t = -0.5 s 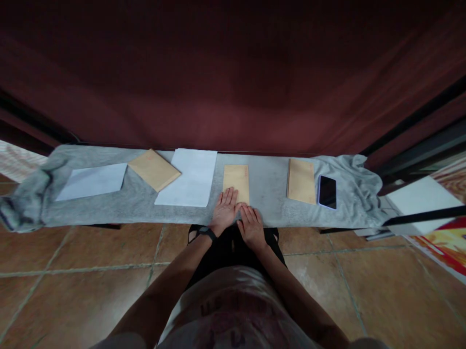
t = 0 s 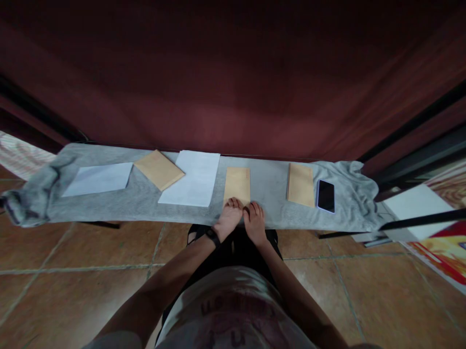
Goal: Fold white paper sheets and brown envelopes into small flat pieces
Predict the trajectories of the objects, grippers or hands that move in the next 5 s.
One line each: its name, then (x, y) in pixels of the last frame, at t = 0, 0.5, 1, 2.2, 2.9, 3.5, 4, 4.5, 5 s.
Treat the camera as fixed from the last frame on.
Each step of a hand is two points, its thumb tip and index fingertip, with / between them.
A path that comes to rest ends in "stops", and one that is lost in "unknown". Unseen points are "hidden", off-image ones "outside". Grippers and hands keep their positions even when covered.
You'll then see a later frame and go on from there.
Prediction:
brown envelope: (237, 187) (237, 188) (243, 177) (238, 188) stops
left hand: (237, 209)/(239, 202) (243, 208)/(245, 205) (231, 192)/(230, 196) (248, 197)/(247, 185) (248, 189)/(249, 179) (244, 215)/(244, 202) (235, 224)/(233, 207) (226, 211)/(227, 201) (232, 206)/(231, 196)
right hand: (246, 212)/(247, 205) (254, 203)/(248, 200) (247, 207)/(245, 194) (239, 221)/(240, 209) (239, 221)/(240, 208) (240, 222)/(240, 209) (243, 222)/(242, 210) (243, 222)/(244, 209) (242, 219)/(245, 205)

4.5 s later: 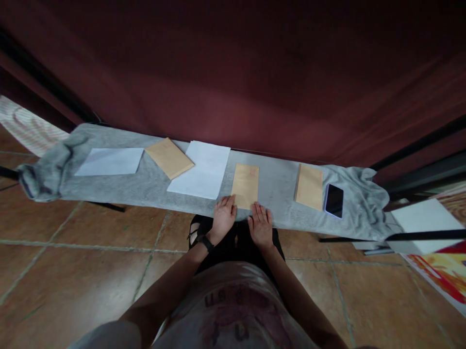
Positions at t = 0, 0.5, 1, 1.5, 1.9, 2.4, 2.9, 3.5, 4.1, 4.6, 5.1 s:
brown envelope: (245, 185) (248, 182) (255, 186) (244, 187) (243, 186) (244, 184) stops
left hand: (233, 206)/(235, 196) (240, 201)/(240, 191) (249, 201)/(246, 198) (240, 202)/(235, 204) (233, 200)/(232, 200) (251, 184)/(250, 174) (256, 187)/(257, 178) (252, 217)/(255, 201) (247, 228)/(251, 208) (243, 224)/(246, 208) (243, 222)/(246, 206)
right hand: (250, 219)/(252, 205) (249, 215)/(253, 202) (258, 203)/(249, 203) (251, 211)/(246, 213) (248, 216)/(248, 203) (248, 215)/(248, 203) (248, 214)/(248, 203) (254, 217)/(249, 207) (255, 217)/(249, 207) (257, 208)/(255, 203) (253, 204)/(250, 205)

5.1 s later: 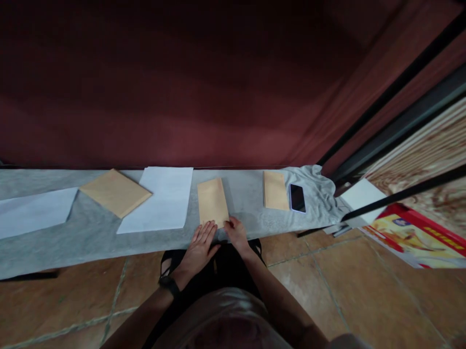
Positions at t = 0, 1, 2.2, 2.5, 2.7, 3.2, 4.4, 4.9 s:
brown envelope: (213, 202) (276, 189) stops
white paper sheet: (160, 199) (160, 199) (160, 199) (160, 199) (160, 199) (160, 198) (196, 208) (219, 207)
left hand: (218, 245)/(218, 227) (215, 240)/(216, 225) (215, 241)/(216, 226) (215, 241)/(216, 226) (216, 241)/(217, 226) (184, 227)/(176, 217) (211, 236)/(218, 228) (227, 238)/(228, 230)
right hand: (225, 223)/(223, 224) (282, 203)/(285, 207) (266, 207)/(271, 198) (267, 207)/(271, 200) (267, 208)/(271, 200) (255, 221)/(253, 211) (247, 218)/(245, 212) (241, 218)/(235, 209)

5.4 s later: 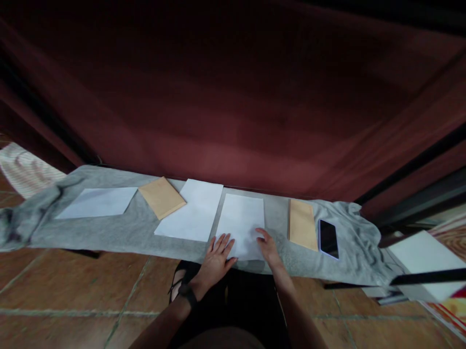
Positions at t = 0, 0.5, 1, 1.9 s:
left hand: (235, 259)/(236, 242) (236, 247)/(236, 236) (244, 226)/(242, 216) (238, 248)/(240, 234)
right hand: (260, 240)/(254, 231) (257, 237)/(255, 228) (250, 234)/(252, 223) (250, 234)/(253, 221)

